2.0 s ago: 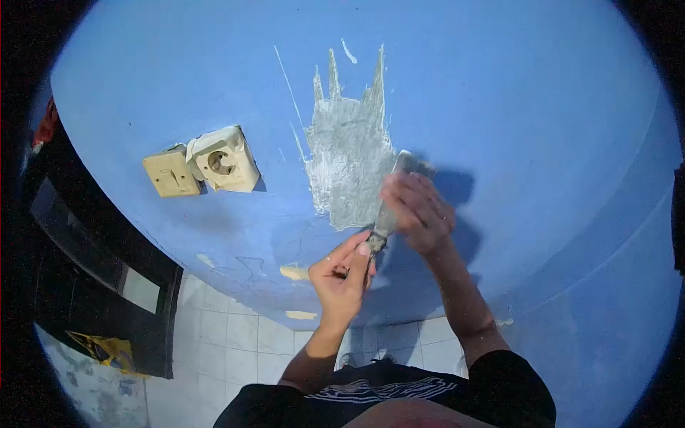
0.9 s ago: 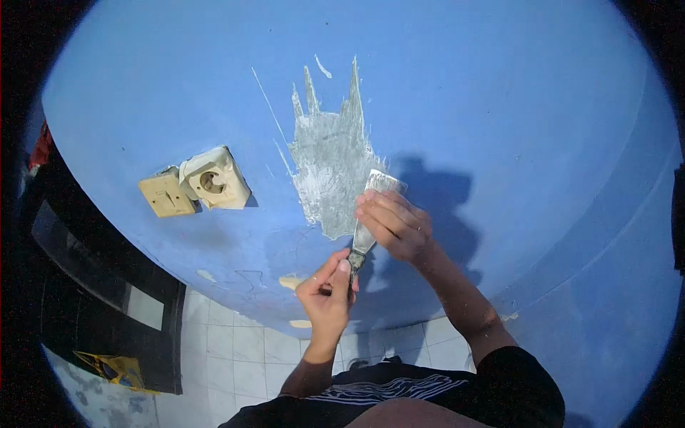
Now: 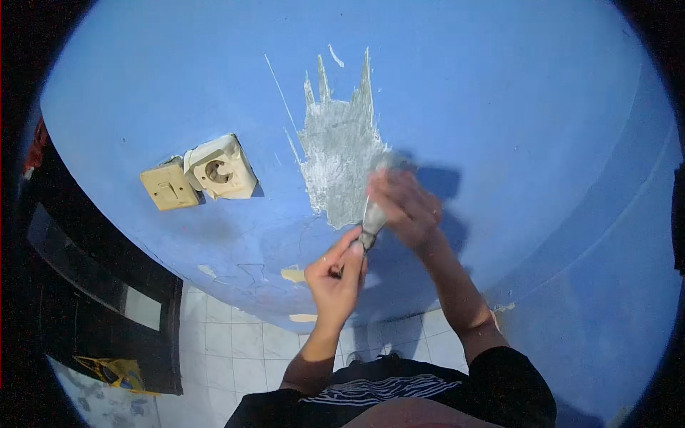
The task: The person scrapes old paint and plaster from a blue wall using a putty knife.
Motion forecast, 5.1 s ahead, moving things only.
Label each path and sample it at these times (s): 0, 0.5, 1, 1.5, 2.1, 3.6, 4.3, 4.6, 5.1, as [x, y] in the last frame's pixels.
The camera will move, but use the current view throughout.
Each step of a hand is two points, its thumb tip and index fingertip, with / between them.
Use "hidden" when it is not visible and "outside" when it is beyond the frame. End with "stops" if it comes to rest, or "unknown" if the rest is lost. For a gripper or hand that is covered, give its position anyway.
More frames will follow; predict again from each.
metal putty knife with dark handle: [375, 216] [377, 213] [374, 220] [382, 208] [382, 204] [379, 206] [378, 217] [378, 218] [382, 203]
left hand: [358, 245]/[357, 229] [361, 244]/[358, 227] [359, 247]/[357, 229] [365, 237]/[363, 218] [362, 236]/[364, 217] [354, 237]/[359, 220] [359, 246]/[363, 229] [360, 244]/[364, 227] [360, 234]/[363, 218]

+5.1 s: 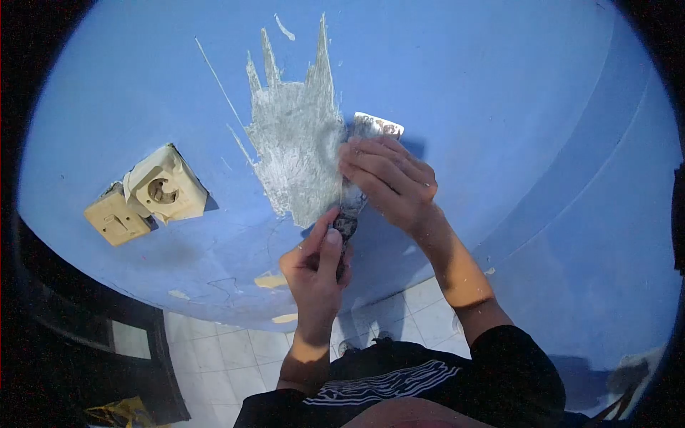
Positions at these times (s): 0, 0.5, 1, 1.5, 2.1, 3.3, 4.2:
metal putty knife with dark handle: [354, 196] [351, 215] [358, 200] [356, 205] [355, 204] [354, 212] [356, 211]
right hand: [352, 181]/[345, 172] [352, 195]/[345, 185] [356, 185]/[350, 175] stops

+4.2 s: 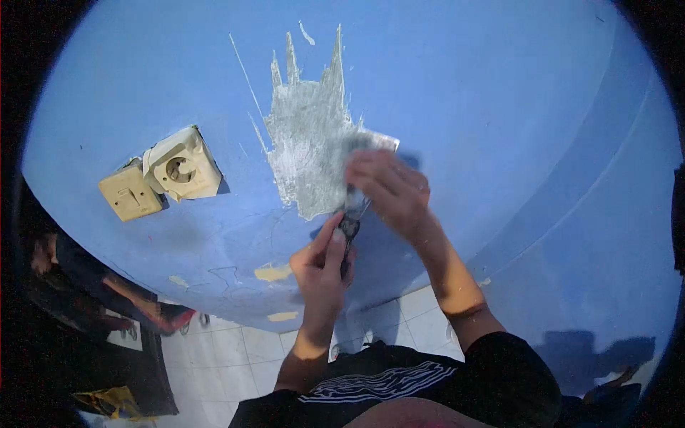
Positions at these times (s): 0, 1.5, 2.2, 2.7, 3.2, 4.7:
metal putty knife with dark handle: [358, 201] [364, 177] [360, 191] [358, 191] [357, 187] [350, 205]
left hand: [341, 230]/[344, 212] [341, 212]/[346, 194] [339, 224]/[344, 202] [338, 223]/[347, 206] [338, 222]/[343, 205] [341, 244]/[337, 213]
right hand: [360, 181]/[355, 170] [364, 165]/[359, 153] [357, 174]/[354, 164] [359, 165]/[355, 163] [356, 170]/[353, 163] [364, 145]/[362, 170]

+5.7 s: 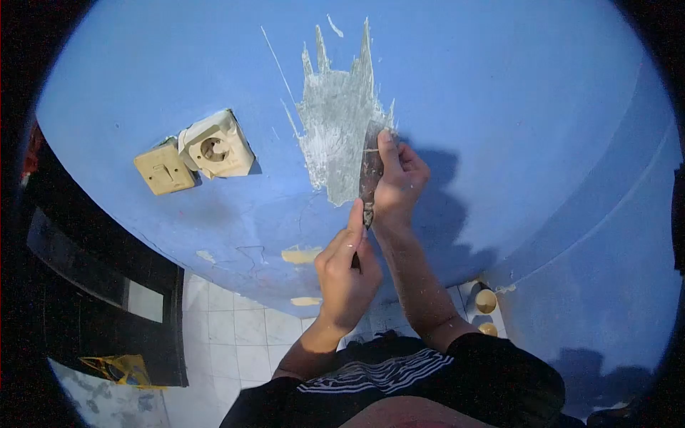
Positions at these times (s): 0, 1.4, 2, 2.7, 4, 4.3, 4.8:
metal putty knife with dark handle: [369, 190] [364, 181] [359, 187] [367, 159] [366, 180] [361, 189] [358, 172]
left hand: [362, 229]/[363, 197] [357, 227]/[353, 194] [349, 224]/[347, 193] [357, 200]/[355, 165] [357, 219]/[354, 187] [357, 227]/[351, 197] [345, 211]/[343, 178]
right hand: [387, 129]/[377, 146] [382, 119]/[377, 153] [382, 132]/[371, 166] [388, 99]/[373, 131] [384, 122]/[370, 152] [381, 129]/[370, 162] [384, 109]/[373, 150]

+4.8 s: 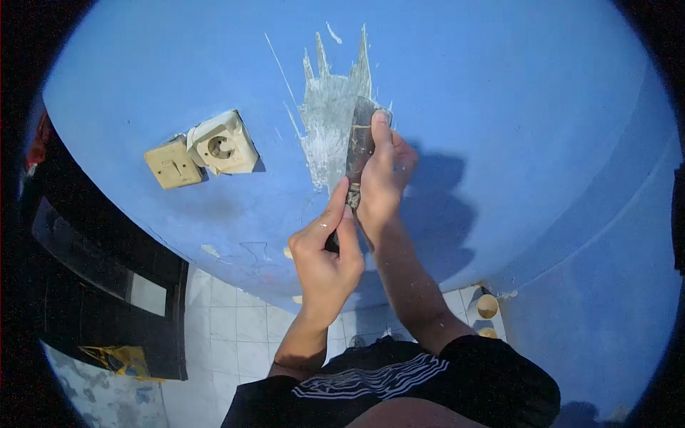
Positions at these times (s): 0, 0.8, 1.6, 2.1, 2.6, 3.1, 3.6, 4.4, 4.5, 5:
metal putty knife with dark handle: [356, 172] [360, 172] [355, 170] [353, 182] [365, 175] [361, 173] [390, 156] [385, 198] [384, 194] [394, 170]
left hand: [342, 209]/[341, 177] [346, 220]/[344, 188] [341, 206]/[339, 179] [339, 216]/[337, 188] [352, 211]/[354, 183] [345, 216]/[344, 188] [374, 189]/[374, 157] [376, 232]/[372, 201] [376, 231]/[371, 200] [385, 206]/[394, 186]
right hand: [383, 113]/[371, 152] [383, 121]/[369, 158] [387, 117]/[368, 148] [382, 125]/[363, 154] [394, 121]/[377, 152] [389, 125]/[368, 151] [421, 97]/[398, 122] [402, 150]/[396, 160] [400, 143]/[394, 157] [402, 120]/[403, 138]

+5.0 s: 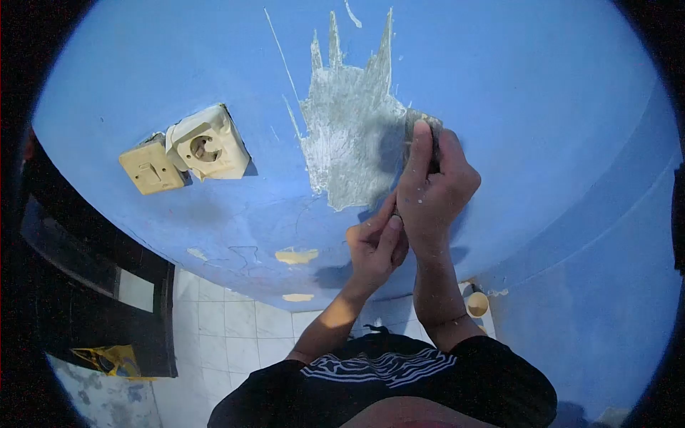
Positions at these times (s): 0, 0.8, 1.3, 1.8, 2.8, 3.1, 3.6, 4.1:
metal putty knife with dark handle: [407, 180] [363, 209] [364, 190] [360, 194] [353, 198] [351, 198] [343, 198] [365, 178]
left hand: [393, 218]/[402, 194] [354, 257]/[345, 215] [352, 241]/[345, 201] [348, 244]/[344, 202] [343, 241]/[338, 194] [339, 242]/[336, 198] [330, 240]/[329, 198] [349, 231]/[355, 183]
right hand: [423, 124]/[421, 145] [395, 145]/[377, 162] [396, 113]/[379, 139] [393, 117]/[370, 137] [388, 126]/[364, 155] [383, 129]/[357, 156] [381, 128]/[349, 155] [398, 110]/[368, 134]

